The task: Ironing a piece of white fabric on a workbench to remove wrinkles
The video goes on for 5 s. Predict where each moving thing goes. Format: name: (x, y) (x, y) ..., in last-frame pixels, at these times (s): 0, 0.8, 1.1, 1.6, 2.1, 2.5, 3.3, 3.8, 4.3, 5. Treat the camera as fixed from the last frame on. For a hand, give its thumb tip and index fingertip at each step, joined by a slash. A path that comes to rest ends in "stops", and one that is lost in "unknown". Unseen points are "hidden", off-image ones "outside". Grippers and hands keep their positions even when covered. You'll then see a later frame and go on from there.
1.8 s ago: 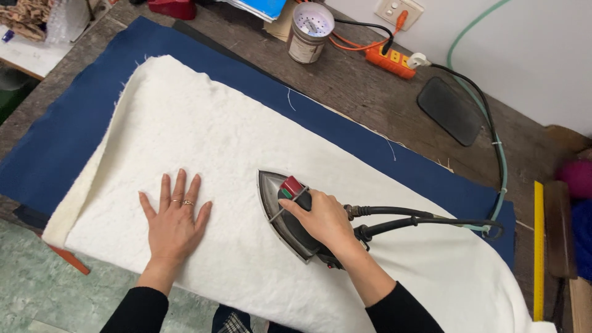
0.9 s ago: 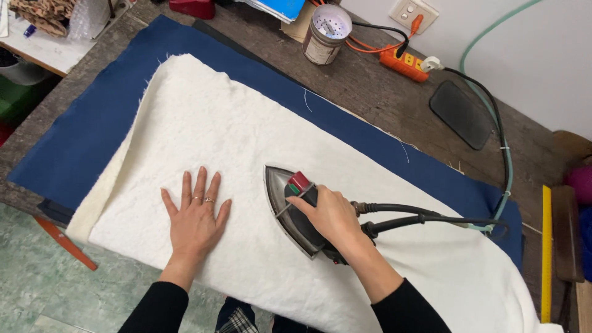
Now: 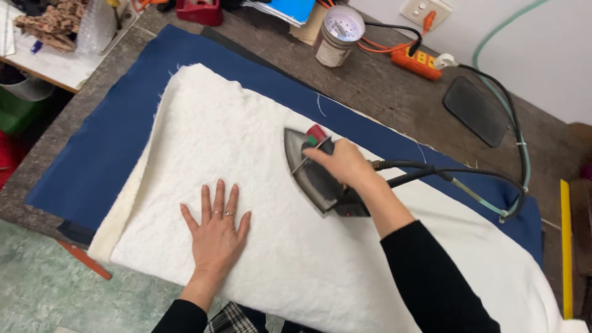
steam iron with black handle: (320, 172) (296, 227) (296, 226) (385, 255) (441, 269) (410, 246) (312, 172) (307, 181) (408, 242) (528, 291)
left hand: (249, 215)/(237, 187) (217, 201)/(216, 182) (215, 201)/(215, 181) (293, 210)/(295, 184) (319, 210)/(313, 182) (315, 209)/(310, 182) (252, 180)/(241, 154) (245, 177)/(240, 155) (255, 177)/(248, 155) (381, 214)/(373, 186)
right hand: (298, 155)/(330, 164) (281, 222)/(309, 222) (282, 216)/(311, 226) (372, 263)/(393, 250) (430, 271)/(451, 268) (397, 251)/(419, 247) (292, 154)/(320, 164) (289, 171)/(318, 172) (393, 235)/(413, 238) (528, 267)/(535, 289)

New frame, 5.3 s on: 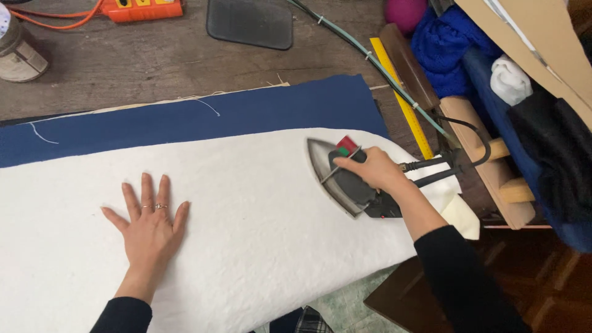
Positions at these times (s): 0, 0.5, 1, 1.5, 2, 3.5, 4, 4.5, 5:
steam iron with black handle: (346, 179) (247, 182) (243, 178) (382, 180) (375, 220) (177, 279) (76, 309) (223, 252) (356, 211)
left hand: (186, 206)/(163, 178) (176, 205)/(143, 184) (178, 204)/(148, 183) (177, 206)/(149, 181) (183, 226)/(162, 197) outside outside (94, 247)/(71, 218) (186, 195)/(166, 166)
right hand: (335, 161)/(358, 172) (218, 181)/(252, 171) (215, 167)/(245, 165) (370, 159)/(400, 166) (373, 232)/(398, 225) (117, 332)/(172, 292) outside/(58, 316) (182, 278)/(220, 249) (349, 211)/(373, 191)

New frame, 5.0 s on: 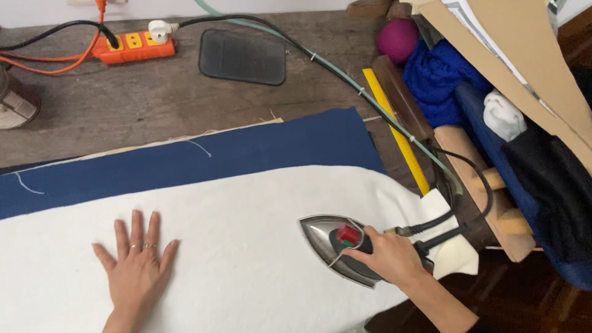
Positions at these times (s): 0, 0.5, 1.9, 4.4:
steam iron with black handle: (353, 250) (349, 163) (341, 107) (341, 107)
white fabric with cream backing: (199, 259) (199, 259) (237, 270) (203, 239)
left hand: (176, 243)/(156, 213) (176, 245)/(156, 213) (17, 286)/(16, 276) unknown
right hand: (345, 256)/(369, 232) (337, 156)/(362, 150) (408, 200)/(409, 194) (316, 167)/(306, 151)

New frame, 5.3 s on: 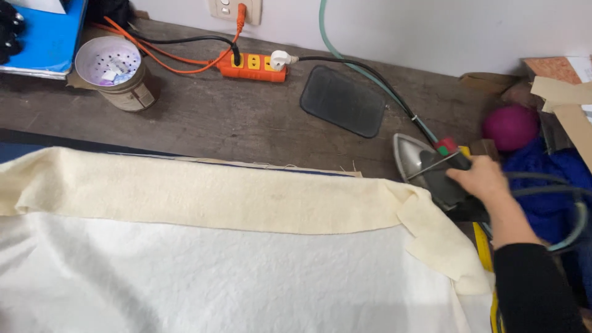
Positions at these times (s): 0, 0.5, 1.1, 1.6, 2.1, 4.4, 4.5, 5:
steam iron with black handle: (438, 174) (415, 243) (369, 267) (364, 268) (365, 267) (298, 259) stops
right hand: (448, 171)/(462, 165) (434, 248)/(441, 227) (380, 276)/(389, 267) (375, 277)/(378, 268) (374, 276)/(379, 271) (285, 275)/(296, 263) (285, 271)/(295, 265) (394, 245)/(390, 242)

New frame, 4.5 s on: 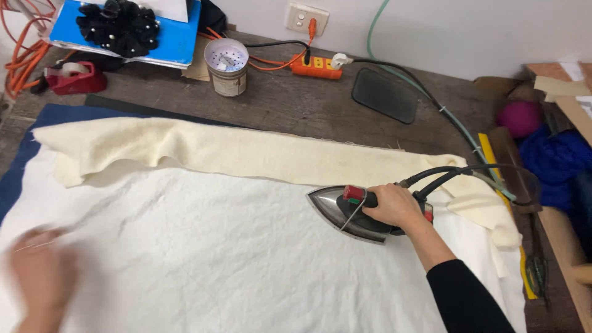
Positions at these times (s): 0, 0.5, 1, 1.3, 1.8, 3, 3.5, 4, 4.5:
steam iron with black handle: (361, 213) (362, 215) (362, 215) (362, 215) (362, 215) (322, 203) (252, 192) stops
white fabric with cream backing: (254, 239) (254, 239) (265, 231) (263, 233) (266, 238) stops
left hand: (76, 252)/(78, 243) (190, 180)/(195, 158) (190, 174)/(197, 161) (195, 155)/(202, 148) (200, 180)/(206, 162) (196, 190)/(180, 168) (186, 190)/(175, 169) stops
right hand: (366, 208)/(371, 206) (455, 178)/(452, 177) (433, 190)/(427, 192) (429, 175)/(442, 177) (479, 201)/(472, 206) (312, 193)/(327, 190) (239, 182)/(258, 180) stops

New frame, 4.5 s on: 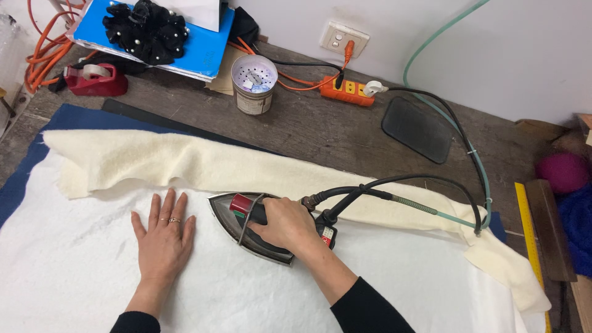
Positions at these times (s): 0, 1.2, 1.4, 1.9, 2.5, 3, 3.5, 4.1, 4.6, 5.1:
steam iron with black handle: (263, 227) (283, 235) (346, 247) (449, 269) (446, 270) (424, 267) (334, 249) (229, 242) stops
left hand: (192, 219)/(183, 195) (192, 220)/(185, 203) (257, 229)/(238, 200) (278, 230)/(258, 199) (279, 228)/(260, 198) (315, 244)/(307, 210) (246, 265)/(230, 233) (155, 315)/(126, 292) (141, 324)/(121, 306) (110, 305)/(107, 309)
right hand: (247, 223)/(270, 222) (290, 243)/(297, 233) (358, 254)/(365, 243) (465, 270)/(466, 270) (466, 276)/(473, 278) (440, 272)/(447, 272) (345, 253)/(345, 243) (229, 247)/(238, 244) stops

